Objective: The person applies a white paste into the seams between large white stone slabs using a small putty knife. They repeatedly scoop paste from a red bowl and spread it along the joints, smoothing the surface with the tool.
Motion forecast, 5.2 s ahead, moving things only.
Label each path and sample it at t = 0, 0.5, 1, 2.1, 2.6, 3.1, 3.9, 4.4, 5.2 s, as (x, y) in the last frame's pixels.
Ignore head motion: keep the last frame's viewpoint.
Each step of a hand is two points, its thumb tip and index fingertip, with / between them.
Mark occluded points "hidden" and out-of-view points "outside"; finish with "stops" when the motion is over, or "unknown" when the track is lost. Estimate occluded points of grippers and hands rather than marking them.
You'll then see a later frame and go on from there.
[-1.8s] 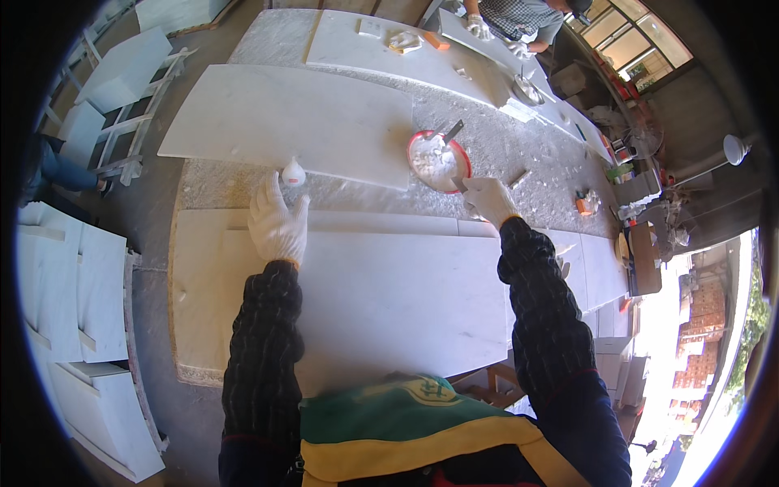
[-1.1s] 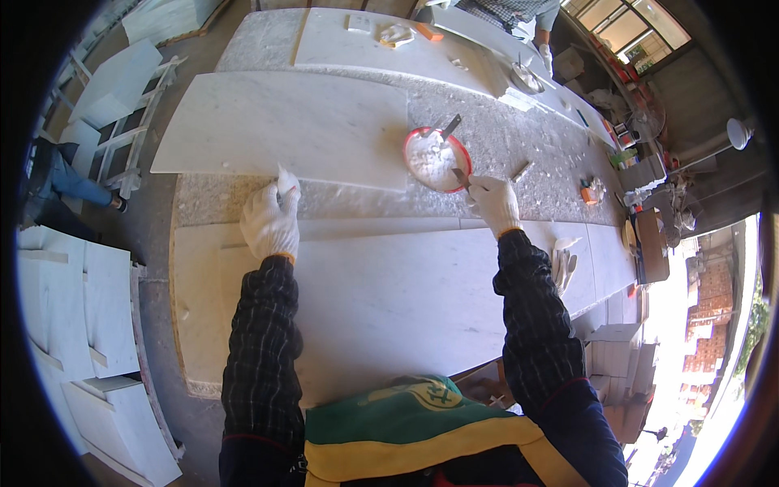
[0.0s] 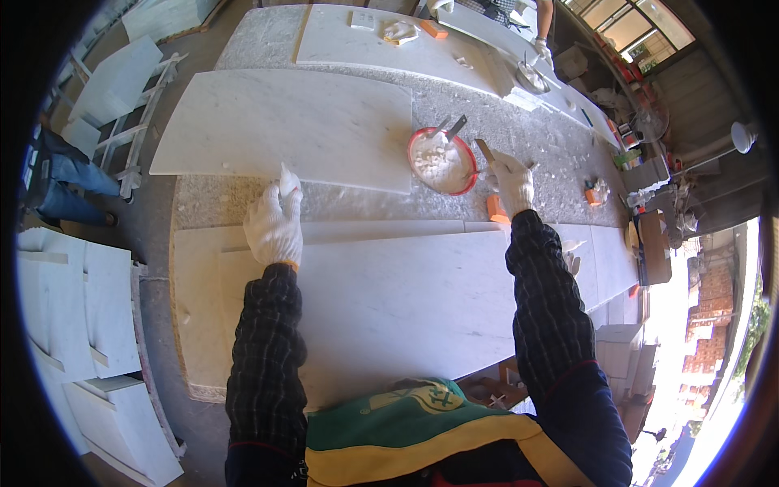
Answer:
small metal putty knife: (486, 151) (461, 184) (467, 188) (490, 317) (491, 322) (494, 321) (493, 308) (491, 315) (490, 321)
small white glue bottle with red label: (288, 183) (287, 182) (287, 181) (371, 242) (374, 244) (394, 258) (401, 261) (401, 261) (403, 267)
left hand: (296, 192)/(278, 190) (295, 193)/(275, 189) (296, 189)/(274, 188) (380, 250)/(364, 243) (381, 252)/(366, 241) (395, 269)/(379, 259) (402, 272)/(388, 263) (400, 272)/(386, 265) (402, 279)/(391, 265)
right hand: (494, 162)/(489, 154) (468, 188)/(464, 183) (476, 195)/(468, 187) (501, 327)/(495, 317) (503, 333)/(497, 321) (497, 332)/(496, 320) (497, 326)/(496, 315) (495, 331)/(493, 321) (494, 339)/(493, 330)

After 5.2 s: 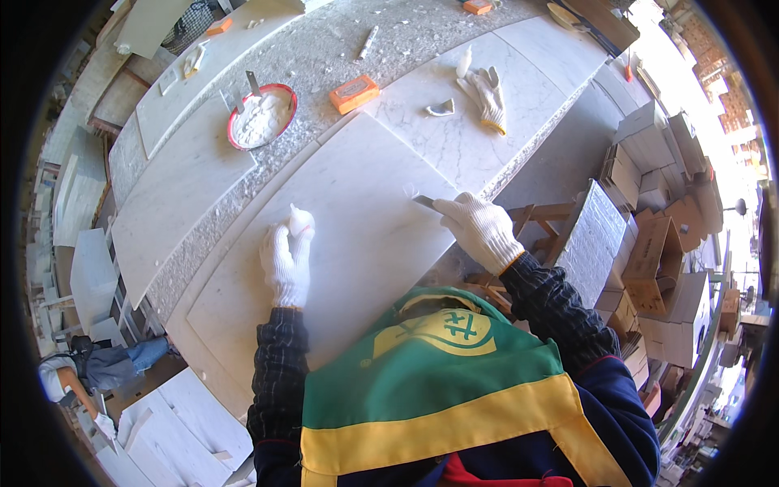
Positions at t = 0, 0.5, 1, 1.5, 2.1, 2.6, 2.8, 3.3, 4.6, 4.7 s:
small metal putty knife: (427, 202) (427, 203) (434, 232) (433, 231) (433, 231) (433, 232) (435, 232) (418, 240) (403, 242) (403, 241)
small white glue bottle with red label: (299, 222) (313, 222) (385, 208) (388, 203) (391, 202) (389, 199) (383, 202) (376, 201) (273, 154) (272, 154)
left hand: (308, 231)/(294, 227) (319, 234)/(307, 224) (377, 218)/(369, 215) (377, 215)/(366, 209) (390, 208)/(371, 206) (380, 212)/(369, 202) (373, 217)/(362, 201) (368, 218)/(359, 201) (273, 171)/(261, 162) (271, 171)/(259, 162)
right hand: (445, 217)/(440, 207) (444, 217)/(438, 206) (449, 251)/(445, 235) (447, 254)/(442, 235) (447, 254)/(440, 234) (448, 254)/(441, 234) (450, 253)/(444, 233) (442, 261)/(431, 244) (427, 258)/(417, 241) (427, 259)/(417, 241)

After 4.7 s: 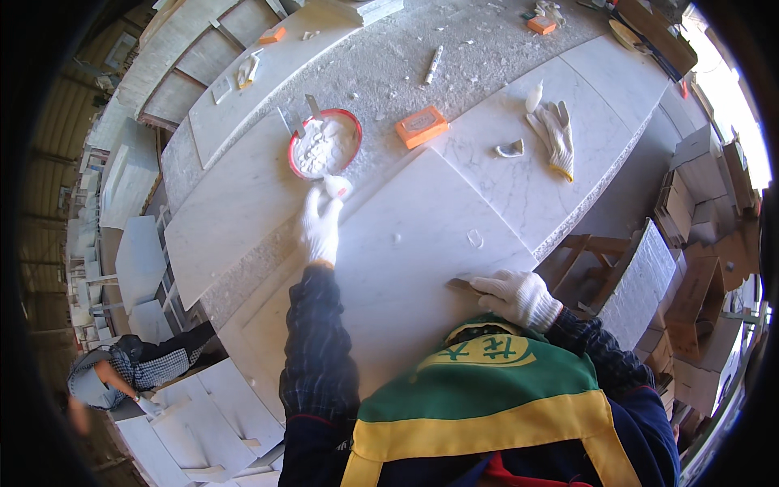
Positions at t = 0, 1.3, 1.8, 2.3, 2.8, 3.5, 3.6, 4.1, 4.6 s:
small metal putty knife: (463, 284) (538, 253) (529, 204) (465, 206) (487, 229) (473, 227) (488, 221) (532, 183) (501, 235)
left hand: (335, 199)/(321, 187) (465, 284)/(479, 255) (467, 291)/(474, 257) (466, 221)/(458, 205) (432, 230)/(426, 207) (430, 230)/(427, 207) (431, 230)/(428, 207) (462, 242)/(455, 228) (411, 193)/(400, 175)
right hand: (483, 303)/(476, 284) (541, 266)/(535, 250) (538, 221)/(524, 212) (485, 229)/(477, 208) (500, 246)/(487, 224) (491, 238)/(476, 219) (503, 237)/(489, 215) (533, 217)/(543, 179) (512, 254)/(511, 231)

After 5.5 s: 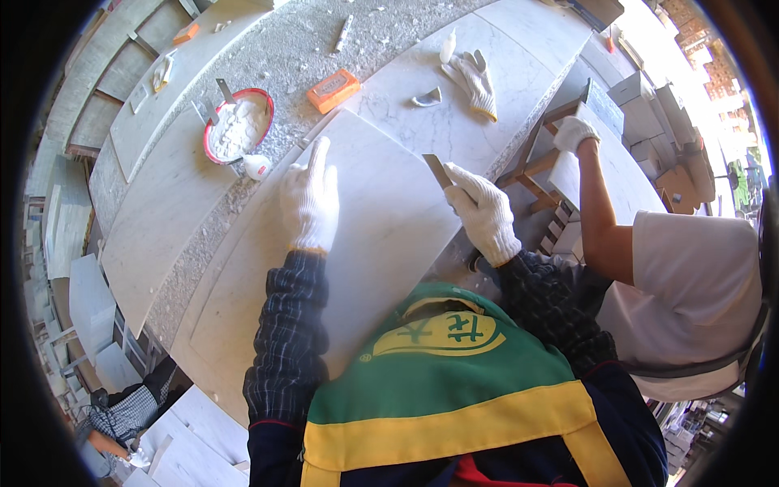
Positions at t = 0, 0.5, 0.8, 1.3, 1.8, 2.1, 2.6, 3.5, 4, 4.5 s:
small metal putty knife: (438, 172) (467, 193) (504, 239) (514, 263) (426, 202) (452, 186) (486, 165) (407, 256) (375, 254) (374, 257)
large white marble slab: (321, 245) (321, 245) (321, 245) (321, 245) (321, 245) (321, 245) (326, 264) (294, 295) (284, 298) (284, 298)
left hand: (330, 169)/(321, 145) (406, 248)/(378, 178) (427, 196)/(398, 131) (393, 163)/(395, 142) (301, 203)/(299, 191) (249, 234)/(230, 226) (242, 272)/(227, 265) (198, 312)/(186, 302) (201, 312)/(190, 301) (231, 268)/(216, 252)
right hand: (450, 191)/(450, 167) (486, 215)/(479, 184) (512, 268)/(515, 232) (519, 288)/(521, 263) (439, 220)/(436, 203) (460, 204)/(458, 184) (483, 175)/(484, 162) (421, 278)/(417, 257) (395, 271)/(389, 255) (396, 277)/(388, 260)

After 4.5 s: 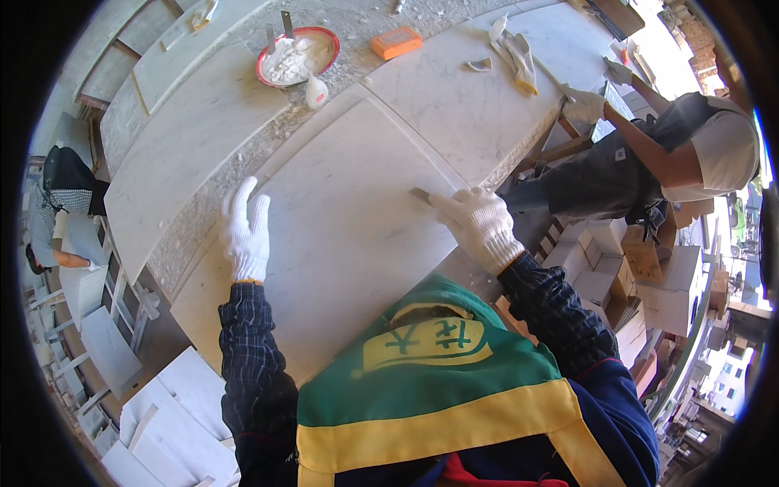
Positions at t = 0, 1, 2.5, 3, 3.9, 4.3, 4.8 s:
small metal putty knife: (424, 196) (430, 208) (432, 234) (430, 233) (430, 233) (432, 233) (437, 236)
small white glue bottle with red label: (315, 91) (315, 91) (383, 205) (389, 201) (389, 199) (387, 199) (297, 116)
left hand: (263, 199)/(248, 181) (319, 131)/(284, 106) (374, 217)/(378, 196) (379, 215)/(377, 205) (377, 211)/(398, 194) (378, 214)/(378, 195) (302, 125)/(290, 115)
right hand: (444, 217)/(437, 200) (452, 228)/(443, 208) (448, 258)/(445, 238) (446, 259)/(444, 238) (446, 258)/(445, 241) (450, 259)/(445, 239) (454, 256)/(450, 240)

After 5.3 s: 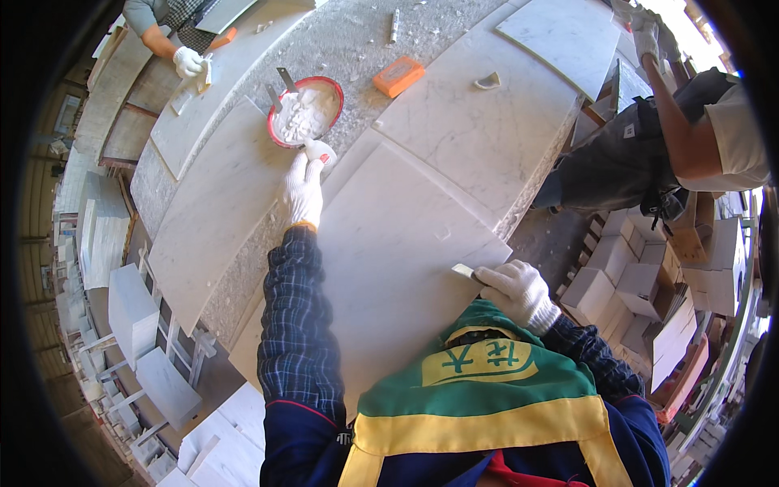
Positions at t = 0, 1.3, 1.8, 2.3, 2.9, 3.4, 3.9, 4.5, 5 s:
small metal putty knife: (467, 272) (498, 266) (502, 262) (508, 262) (510, 257) (512, 260) (597, 273) (537, 218) (460, 263)
left hand: (319, 160)/(313, 151) (447, 217)/(426, 181) (437, 218)/(423, 180) (439, 206)/(424, 180) (443, 238)/(433, 193) (442, 234)/(430, 188) (524, 289)/(524, 244) (418, 231)/(391, 202) (441, 249)/(439, 244)
right hand: (485, 292)/(480, 273) (509, 291)/(509, 270) (513, 286)/(514, 268) (515, 287)/(518, 266) (520, 282)/(520, 263) (520, 286)/(521, 264) (593, 284)/(600, 267) (542, 248)/(543, 224) (465, 271)/(452, 250)

